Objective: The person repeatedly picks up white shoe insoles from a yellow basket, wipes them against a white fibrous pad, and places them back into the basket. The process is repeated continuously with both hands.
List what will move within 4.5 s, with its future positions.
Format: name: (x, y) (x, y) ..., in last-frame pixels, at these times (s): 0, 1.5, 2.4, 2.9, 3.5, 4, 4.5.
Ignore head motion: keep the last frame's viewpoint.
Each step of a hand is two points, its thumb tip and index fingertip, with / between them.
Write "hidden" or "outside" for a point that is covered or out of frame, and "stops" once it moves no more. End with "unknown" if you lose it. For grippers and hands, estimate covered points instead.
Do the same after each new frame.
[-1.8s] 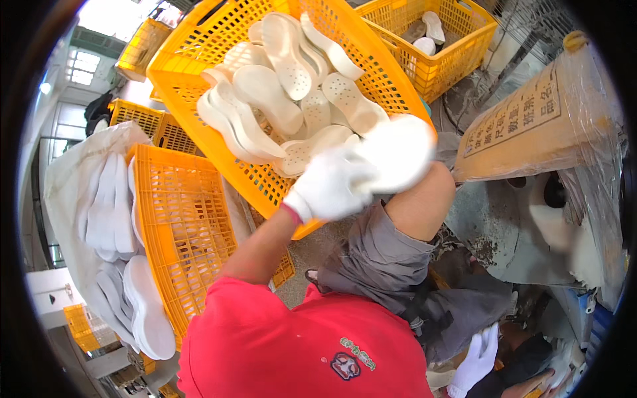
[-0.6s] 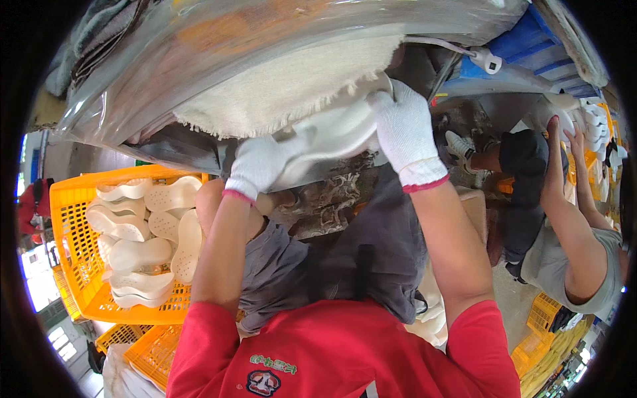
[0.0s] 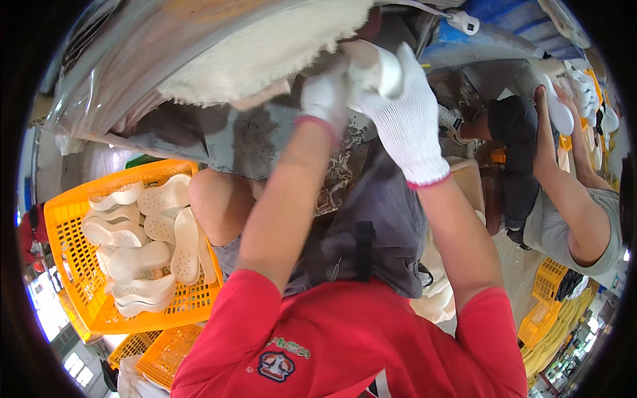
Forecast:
white shoe sole: (370, 70) (308, 113) (325, 151) (300, 111) (302, 119) (320, 155) (315, 147)
left hand: (343, 59)/(342, 65) (295, 91)/(312, 89) (279, 102)/(314, 98) (287, 95)/(295, 90) (294, 99)/(305, 91) (273, 97)/(297, 89) (297, 95)/(325, 94)
right hand: (370, 93)/(406, 56) (309, 138)/(309, 115) (331, 217)/(342, 175) (272, 136)/(295, 112) (265, 132)/(287, 107) (287, 178)/(291, 115) (321, 194)/(325, 187)

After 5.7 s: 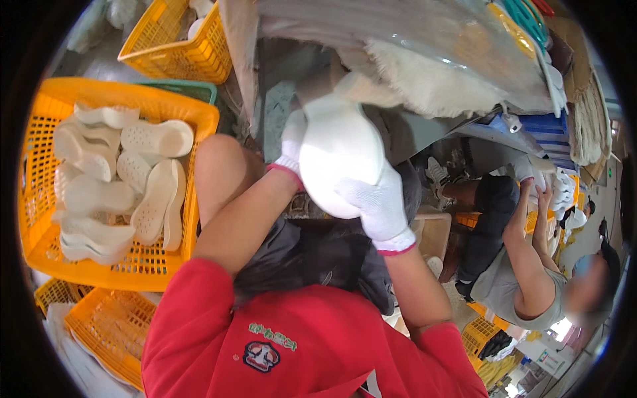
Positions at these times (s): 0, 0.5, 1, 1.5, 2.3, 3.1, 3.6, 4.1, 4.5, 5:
white shoe sole: hidden hidden (99, 186) (118, 154) (427, 187) (387, 109) (358, 123) (398, 147) (358, 137) (361, 141)
small stack of white shoe soles: (96, 240) (93, 246) (151, 223) (161, 212) stops
left hand: (312, 113)/(337, 109) (63, 217)/(59, 229) (180, 177)/(180, 167) (108, 158)/(93, 147) (408, 130)/(403, 118) (386, 131)/(376, 114) (336, 116)/(311, 103) (403, 115)/(402, 104) (342, 83)/(369, 95) (346, 102)/(365, 107)
right hand: (343, 183)/(350, 152) (410, 222)/(421, 201) (382, 209)/(391, 186) (394, 225)/(399, 204) (424, 231)/(446, 210) (388, 149)/(413, 120) (419, 111)/(428, 105) (397, 200)/(407, 156) (356, 155)/(360, 130) (343, 132)/(348, 121)

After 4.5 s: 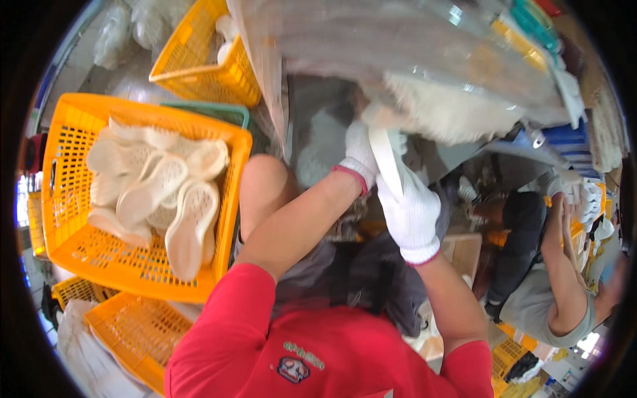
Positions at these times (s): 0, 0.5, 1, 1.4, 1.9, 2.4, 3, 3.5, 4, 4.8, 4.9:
white shoe sole: (385, 159) (388, 162) (394, 188) (381, 150) (394, 189) (404, 197) (406, 189) (449, 279) (436, 294) (427, 301) (427, 301)
left hand: (367, 105)/(394, 116) (373, 124)/(392, 129) (366, 121)/(404, 139) (373, 119)/(390, 126) (368, 122)/(383, 122) (362, 124)/(391, 128) (384, 122)/(400, 122) (401, 162)/(394, 175) (380, 167)/(365, 170) (350, 175)/(331, 175) (349, 171)/(333, 175)
right hand: (382, 177)/(385, 152) (369, 155)/(374, 144) (371, 227)/(393, 192) (372, 170)/(391, 148) (369, 169)/(372, 140) (402, 263)/(410, 235) (418, 217)/(416, 190) (446, 292)/(442, 287) (409, 291)/(424, 294) (427, 352)/(436, 365) (436, 342)/(434, 347)

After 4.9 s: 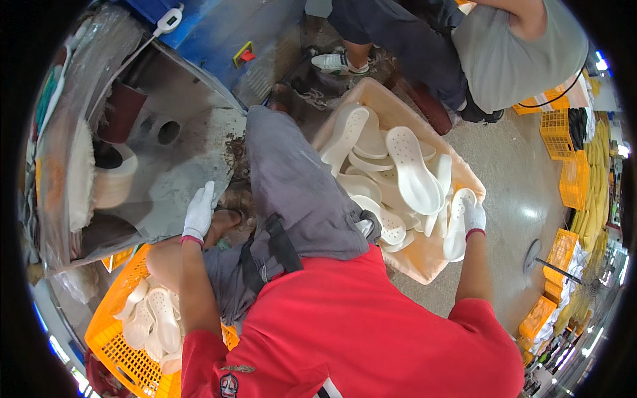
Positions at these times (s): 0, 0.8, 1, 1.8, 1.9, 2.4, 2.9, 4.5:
white shoe sole: (458, 225) (289, 109) (182, 184) (175, 179) (170, 180) (371, 133) hidden hidden
large yellow plastic basket: (144, 328) (144, 328) (144, 328) (144, 328) (144, 328) (144, 328) (144, 328) (154, 343)
left hand: (208, 185)/(214, 194) (185, 163)/(192, 142) (140, 185)/(171, 149) (157, 183)/(171, 170) (159, 183)/(161, 174) (203, 190)/(199, 168) (180, 304)/(178, 309) (123, 375)/(125, 381)
right hand: (462, 197)/(468, 200) (290, 155)/(294, 130) (190, 229)/(180, 186) (155, 205)/(160, 178) (162, 212)/(167, 180) (380, 98)/(385, 97) (381, 114)/(386, 109) (263, 169)/(256, 156)

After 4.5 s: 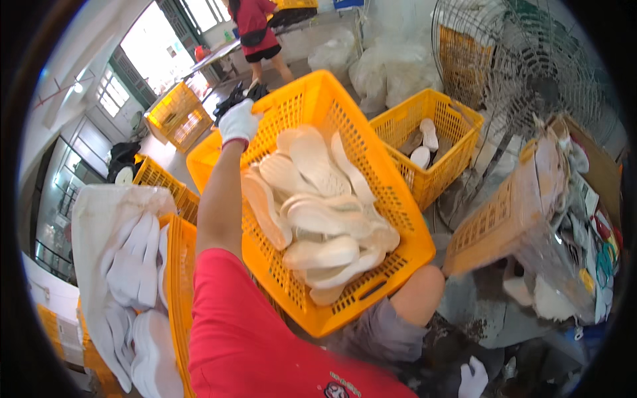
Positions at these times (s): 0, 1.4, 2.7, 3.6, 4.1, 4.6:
white shoe sole: hidden (289, 159) (492, 356) (496, 310) (530, 336) (483, 319)
large yellow plastic basket: (311, 204) (310, 224) stops
left hand: (260, 113)/(249, 110) (317, 181)/(300, 179) (479, 327)/(486, 327) (485, 304)/(480, 278) (531, 308)/(525, 308) (477, 319)/(487, 298)
right hand: (466, 363)/(474, 355) (454, 366)/(461, 358) (489, 389)/(494, 378) (535, 309)/(531, 305) (518, 345)/(548, 342) (532, 305)/(530, 301)

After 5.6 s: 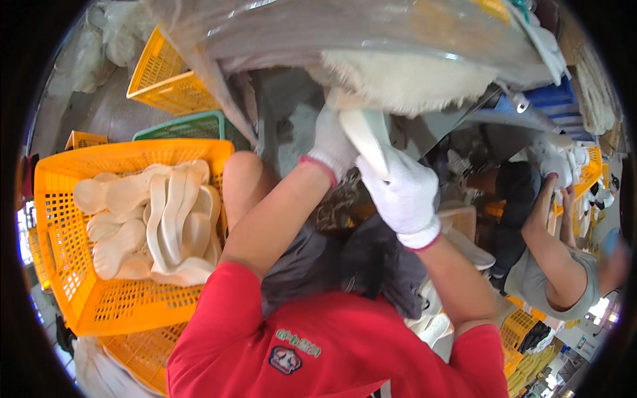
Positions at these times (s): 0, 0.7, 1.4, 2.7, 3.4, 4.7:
white shoe sole: (366, 139) (377, 184) (363, 138) (393, 184) hidden hidden
left hand: (349, 100)/(364, 98) (355, 100)/(378, 107) (350, 97)/(363, 96) (341, 115)/(370, 111) (392, 186)/(390, 181) (407, 144)/(411, 144)
right hand: (362, 159)/(371, 144) (350, 204)/(350, 172) (347, 159)/(367, 136) (407, 240)/(407, 221) (428, 258)/(425, 252) (426, 241)/(437, 218)

